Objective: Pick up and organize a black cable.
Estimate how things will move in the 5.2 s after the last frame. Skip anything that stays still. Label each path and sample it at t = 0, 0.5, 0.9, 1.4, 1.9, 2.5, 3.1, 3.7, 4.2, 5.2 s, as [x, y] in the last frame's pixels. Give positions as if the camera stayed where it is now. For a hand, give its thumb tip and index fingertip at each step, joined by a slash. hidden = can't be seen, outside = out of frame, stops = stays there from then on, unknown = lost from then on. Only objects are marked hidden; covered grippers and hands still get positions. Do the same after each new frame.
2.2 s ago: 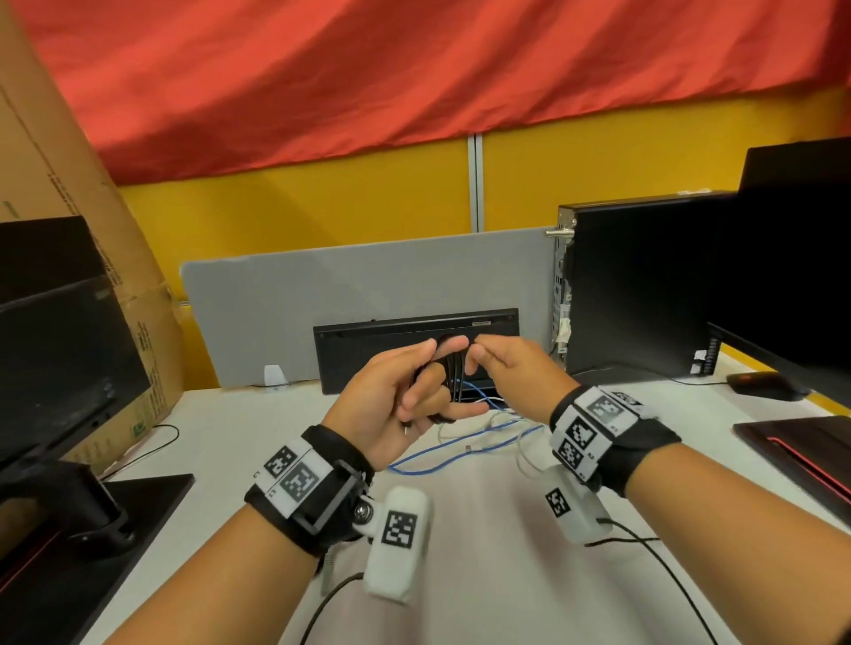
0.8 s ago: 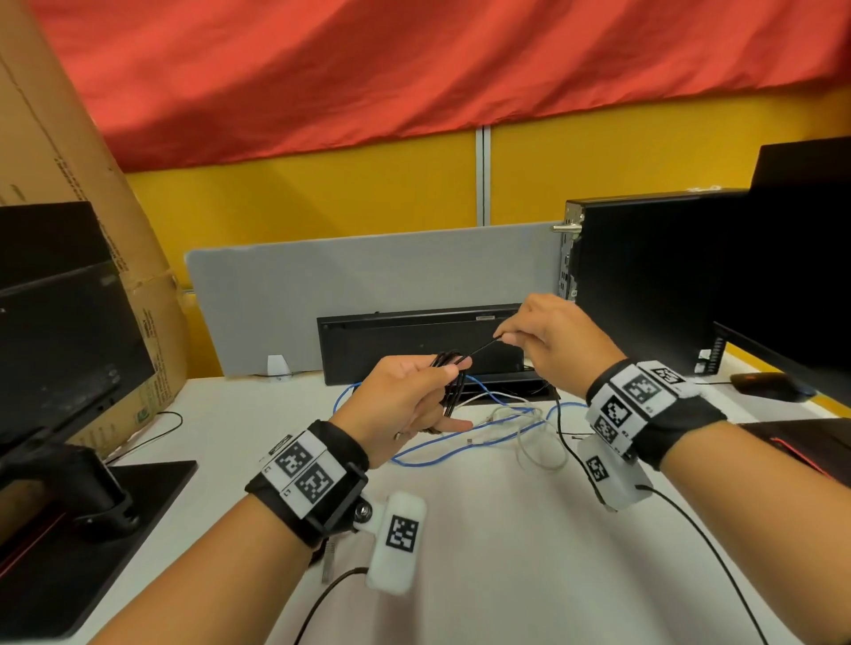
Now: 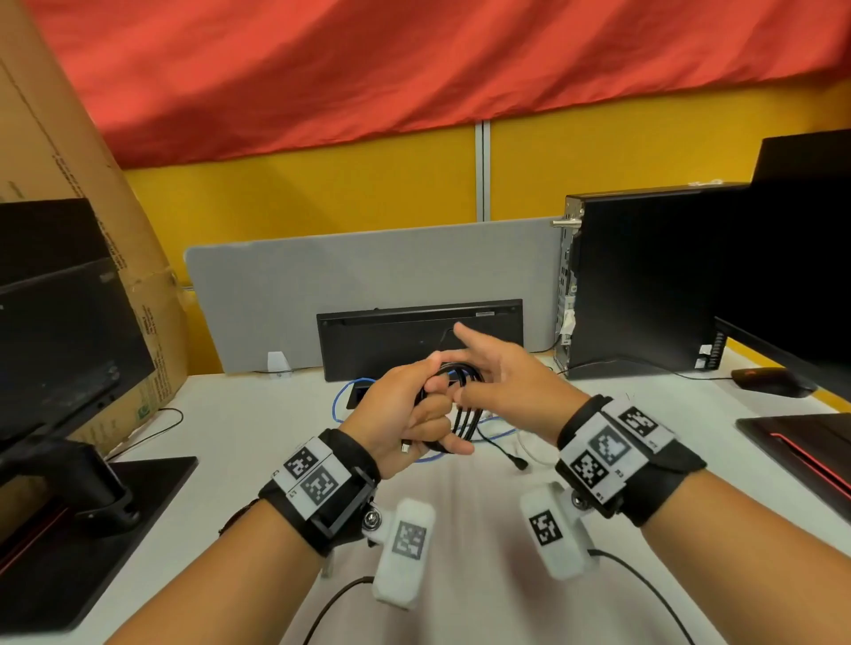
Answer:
black USB cable: [465, 403] [453, 427] [458, 426] [437, 443] [428, 409] [443, 406] [474, 399] [476, 393] [485, 411] [446, 386]
left hand: [445, 354]/[439, 393] [449, 373]/[453, 406] [446, 370]/[446, 405] [429, 380]/[434, 415] [408, 355]/[410, 390] [415, 356]/[420, 391] [433, 358]/[448, 390] [443, 348]/[459, 383] [463, 360]/[472, 401] [418, 344]/[426, 380]
right hand: [451, 389]/[454, 323] [471, 382]/[459, 385] [439, 407]/[468, 389] [482, 383]/[445, 392] [477, 381]/[460, 394] [500, 396]/[491, 398] [475, 395]/[464, 391] [489, 394]/[514, 335] [477, 398]/[487, 360] [497, 395]/[476, 378]

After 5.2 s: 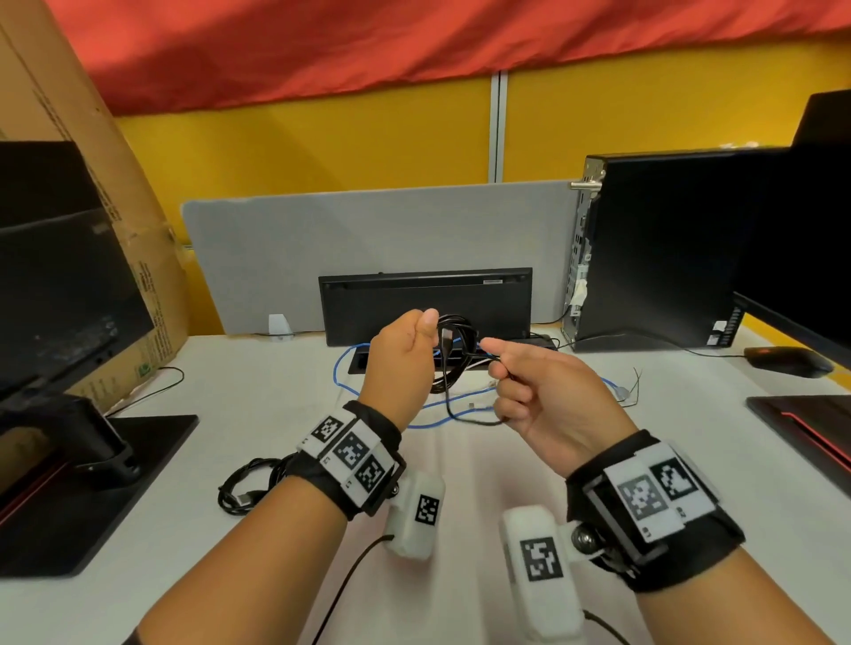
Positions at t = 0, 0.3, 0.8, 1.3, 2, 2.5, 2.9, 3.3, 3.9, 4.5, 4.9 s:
black USB cable: [452, 351] [440, 349] [483, 340] [479, 342] [485, 345] [444, 329] [470, 336] [497, 368] [476, 383] [457, 396] [470, 379]
left hand: [424, 306]/[431, 344] [404, 312]/[418, 339] [439, 310]/[459, 338] [437, 313]/[458, 344] [453, 301]/[467, 334] [449, 308]/[461, 297] [469, 332]/[483, 363] [464, 303]/[507, 349] [472, 303]/[481, 357] [463, 312]/[462, 353] [457, 322]/[461, 357]
right hand: [504, 362]/[484, 344] [517, 369]/[502, 372] [499, 363]/[483, 366] [487, 366]/[474, 370] [481, 403]/[493, 326] [489, 395]/[479, 403] [473, 348]/[481, 374] [509, 280]/[514, 270] [506, 351]/[492, 357] [472, 348]/[463, 347] [482, 306]/[493, 326]

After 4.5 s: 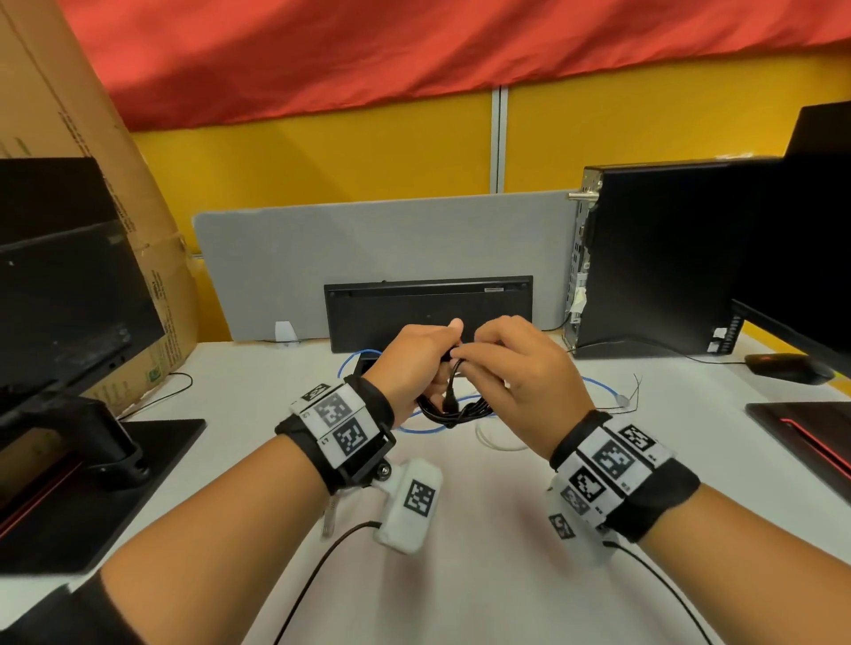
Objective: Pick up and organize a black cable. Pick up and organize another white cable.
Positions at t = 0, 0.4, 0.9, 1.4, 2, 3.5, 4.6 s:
black USB cable: [455, 399] [467, 383] [447, 368] [389, 377] [346, 462] hidden [353, 473]
white USB cable: [497, 436] [497, 436] [497, 436] [497, 436] [497, 436] [507, 375] [515, 215]
left hand: [461, 319]/[459, 358] [455, 328]/[459, 361] [433, 310]/[441, 341] [394, 324]/[399, 353] [349, 445]/[349, 434] [515, 463]/[511, 454] [475, 220]/[476, 243]
right hand: [469, 353]/[460, 352] [479, 312]/[490, 331] [457, 344]/[464, 322] [414, 358]/[409, 363] [382, 450]/[385, 452] [532, 457]/[528, 456] [585, 283]/[569, 276]

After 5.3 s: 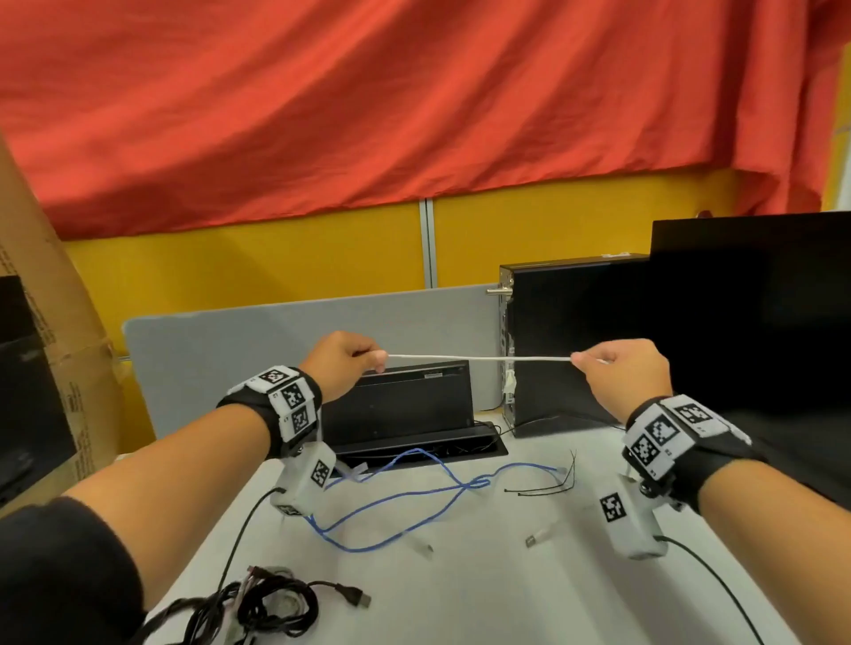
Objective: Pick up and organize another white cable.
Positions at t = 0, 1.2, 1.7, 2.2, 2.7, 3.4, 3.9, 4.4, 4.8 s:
white USB cable: [479, 358] [490, 377] [466, 389] [385, 452] [435, 431] [385, 452] [404, 475] [380, 481] [353, 494]
left hand: [387, 350]/[385, 372] [368, 375]/[364, 396] [367, 348]/[377, 358] [366, 378]/[354, 344] [428, 452]/[462, 429] [410, 398]/[422, 386] [436, 441]/[466, 448] [405, 400]/[433, 403] [402, 433]/[410, 410]
right hand: [574, 350]/[576, 364] [583, 364]/[586, 384] [598, 436]/[583, 443] [480, 508]/[500, 532] [512, 340]/[511, 367] [427, 482]/[448, 515] [444, 416]/[464, 426] [448, 497]/[440, 518] [415, 490]/[438, 530]

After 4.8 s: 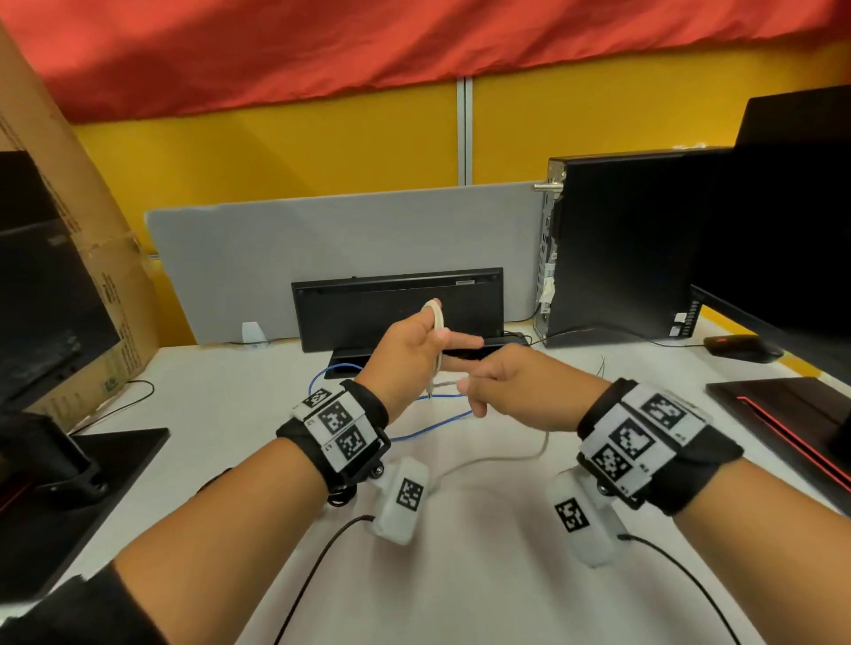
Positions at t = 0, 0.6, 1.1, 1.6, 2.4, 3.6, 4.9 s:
white USB cable: [437, 339] [476, 360] [474, 377] [492, 405] [481, 436] [477, 431] [491, 416]
left hand: [441, 329]/[448, 307] [465, 343]/[487, 372] [454, 347]/[442, 374] [483, 360]/[465, 396] [459, 386]/[464, 418] [444, 382]/[449, 414] [446, 377]/[457, 410]
right hand: [456, 382]/[480, 419] [563, 265]/[512, 257] [547, 316]/[528, 322] [491, 392]/[474, 329] [470, 415]/[512, 434] [532, 389]/[520, 389] [490, 442]/[470, 393]

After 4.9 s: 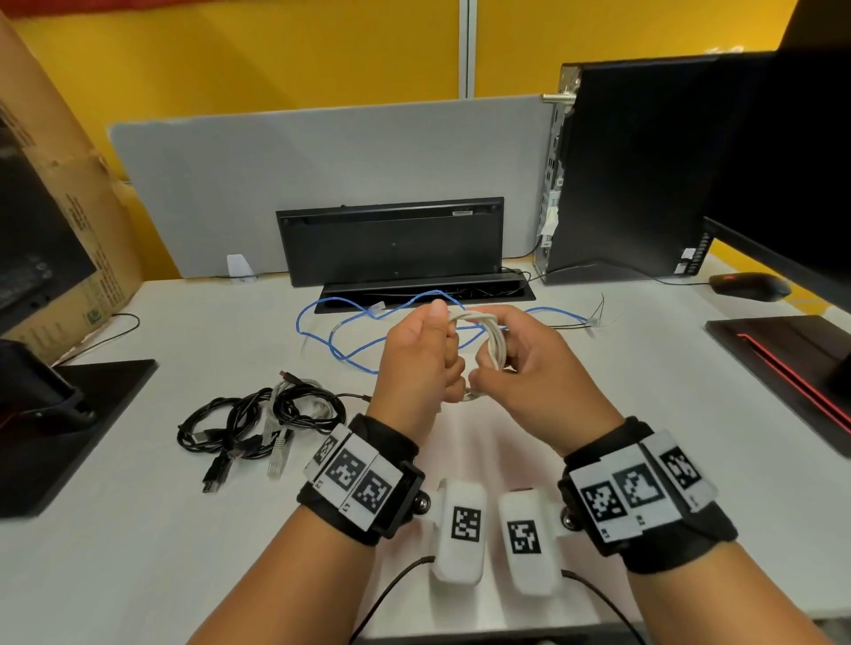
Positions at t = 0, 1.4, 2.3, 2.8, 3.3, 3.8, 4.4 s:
white USB cable: [483, 344] [469, 332] [486, 330] [469, 327] [489, 345] [481, 356] [472, 354]
left hand: [436, 303]/[447, 338] [423, 301]/[441, 322] [440, 311]/[460, 333] [423, 309]/[447, 322] [454, 340]/[476, 315] [440, 321]/[456, 343] [435, 310]/[447, 333]
right hand: [480, 371]/[461, 320] [506, 337]/[494, 335] [518, 334]/[507, 301] [498, 338]/[496, 320] [509, 330]/[497, 306] [497, 334]/[497, 334] [501, 329]/[492, 341]

